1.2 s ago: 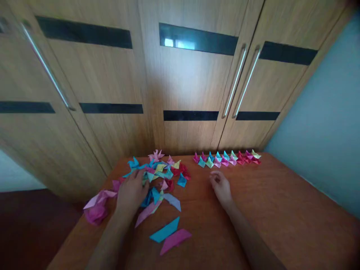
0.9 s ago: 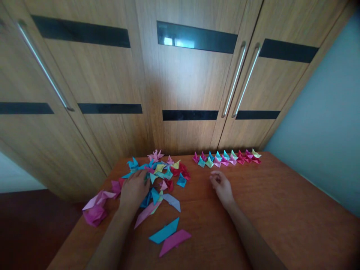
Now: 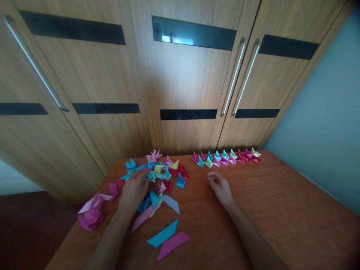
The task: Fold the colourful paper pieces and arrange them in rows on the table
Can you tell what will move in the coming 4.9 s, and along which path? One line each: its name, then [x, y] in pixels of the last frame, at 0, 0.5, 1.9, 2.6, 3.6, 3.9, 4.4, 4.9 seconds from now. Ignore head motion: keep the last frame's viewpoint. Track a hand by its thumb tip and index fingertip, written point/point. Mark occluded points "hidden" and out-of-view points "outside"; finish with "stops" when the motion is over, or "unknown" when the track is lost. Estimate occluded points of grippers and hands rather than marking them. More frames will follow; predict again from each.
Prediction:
light blue paper boat: [144, 180] [142, 180] [247, 154] [264, 159] stops
left hand: [148, 178]/[150, 172] [145, 176]/[148, 172] [184, 195]/[185, 194] [182, 195]/[184, 195] [184, 196]/[185, 197] [184, 195]/[186, 196] [161, 184]/[163, 181] [175, 190]/[178, 186]
right hand: [208, 177]/[208, 176] [208, 178]/[208, 177] [254, 160]/[252, 162] [267, 163]/[269, 164] [267, 164]/[269, 165] [268, 166]/[270, 166] [242, 175]/[241, 175] [207, 177]/[207, 178]

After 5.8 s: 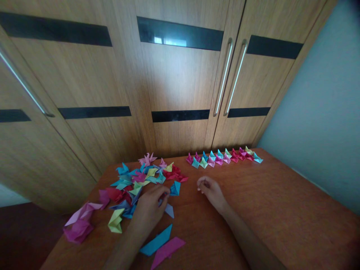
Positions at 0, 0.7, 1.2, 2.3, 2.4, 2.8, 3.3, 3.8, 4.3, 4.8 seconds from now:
blue paper boat: [175, 189] [178, 200] [179, 199] [252, 163] [251, 162] stops
left hand: [166, 195]/[171, 195] [169, 201]/[175, 193] [174, 201]/[176, 198] [176, 201]/[178, 201] [176, 201]/[178, 201] [176, 202]/[178, 200] [176, 202]/[179, 200] [158, 192]/[160, 186] [175, 189]/[176, 181] [184, 185]/[185, 186]
right hand: [199, 184]/[198, 186] [185, 201]/[181, 200] [186, 201]/[183, 202] [256, 167]/[257, 167] [254, 166]/[256, 167] [253, 165]/[256, 166] [254, 165]/[255, 165] [254, 167]/[256, 167] [205, 177]/[204, 177] [205, 177]/[204, 177]

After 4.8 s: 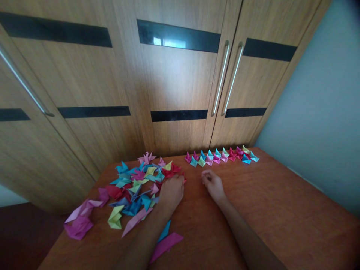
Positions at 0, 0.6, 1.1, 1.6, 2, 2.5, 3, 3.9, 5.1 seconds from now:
red paper boat: [183, 179] [181, 196] [179, 195] [210, 165] [241, 163] [240, 162] stops
red paper boat: [168, 173] [168, 173] [168, 173] [168, 173] [168, 173] [168, 173] [168, 173] [170, 175] [181, 198]
left hand: [182, 183]/[183, 184] [170, 199]/[176, 197] [172, 199]/[174, 194] [170, 198]/[174, 195] [172, 200]/[177, 198] [173, 202]/[179, 199] [173, 203]/[179, 199] [172, 179]/[171, 172] [171, 200]/[176, 197]
right hand: [203, 175]/[202, 176] [185, 198]/[182, 194] [185, 194]/[184, 195] [215, 170]/[214, 169] [245, 167]/[248, 168] [242, 165]/[245, 166] [242, 166]/[245, 166] [212, 175]/[210, 176] [189, 201]/[185, 197]

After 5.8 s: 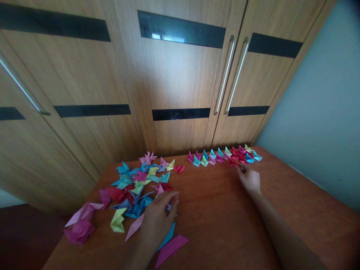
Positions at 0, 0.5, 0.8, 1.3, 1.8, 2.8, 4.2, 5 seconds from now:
yellow paper boat: [170, 166] [170, 166] [170, 166] [170, 166] [171, 169] [172, 175] [202, 178] [226, 162]
left hand: [175, 202]/[179, 195] [174, 201]/[178, 195] [174, 202]/[178, 195] [165, 187]/[167, 174] [180, 172]/[178, 160] [169, 178]/[168, 170] [178, 197]/[181, 192] [180, 201]/[186, 198]
right hand: [237, 166]/[238, 167] [238, 166]/[240, 167] [238, 168]/[240, 170] [213, 175]/[214, 178] [214, 174]/[215, 177] [214, 175]/[215, 178] [209, 181]/[207, 183] [229, 167]/[231, 168]

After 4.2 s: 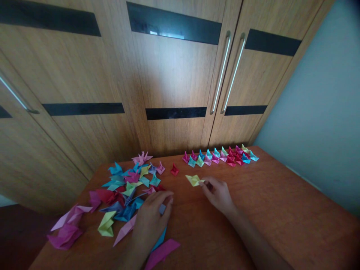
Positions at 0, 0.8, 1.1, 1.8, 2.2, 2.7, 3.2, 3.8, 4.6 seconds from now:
yellow paper boat: [195, 180] [222, 163] stops
left hand: [170, 200]/[173, 195] [172, 205]/[178, 201] [171, 206]/[178, 200] [170, 202]/[174, 196] [173, 183]/[174, 176] [178, 189]/[180, 182] [157, 197]/[159, 189] [159, 207]/[165, 191] [157, 198]/[155, 201]
right hand: [202, 183]/[201, 185] [225, 167]/[227, 168] [225, 167]/[227, 168] [202, 183]/[204, 187] [203, 183]/[204, 186] [222, 172]/[223, 169] [213, 179]/[211, 176] [189, 195]/[185, 192] [186, 200]/[181, 196]

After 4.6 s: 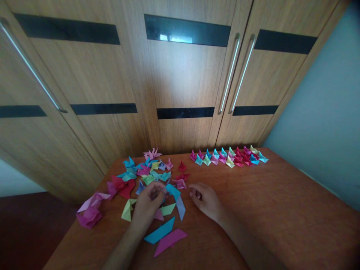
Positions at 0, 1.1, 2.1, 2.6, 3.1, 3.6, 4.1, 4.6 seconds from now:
blue paper boat: [173, 191] [183, 196] [189, 182] [203, 174] [213, 168] [222, 164] stops
red paper boat: [183, 177] [183, 177] [183, 177] [183, 177] [183, 177] [183, 177] [183, 177] [169, 176]
left hand: [167, 189]/[165, 192] [175, 196]/[177, 197] [184, 189]/[189, 189] unknown
right hand: [193, 194]/[188, 190] [191, 192]/[188, 195] [194, 194]/[189, 195] [191, 204]/[187, 203] [188, 203]/[186, 200] [193, 196]/[187, 196] [194, 184]/[192, 170] [184, 185]/[180, 181]

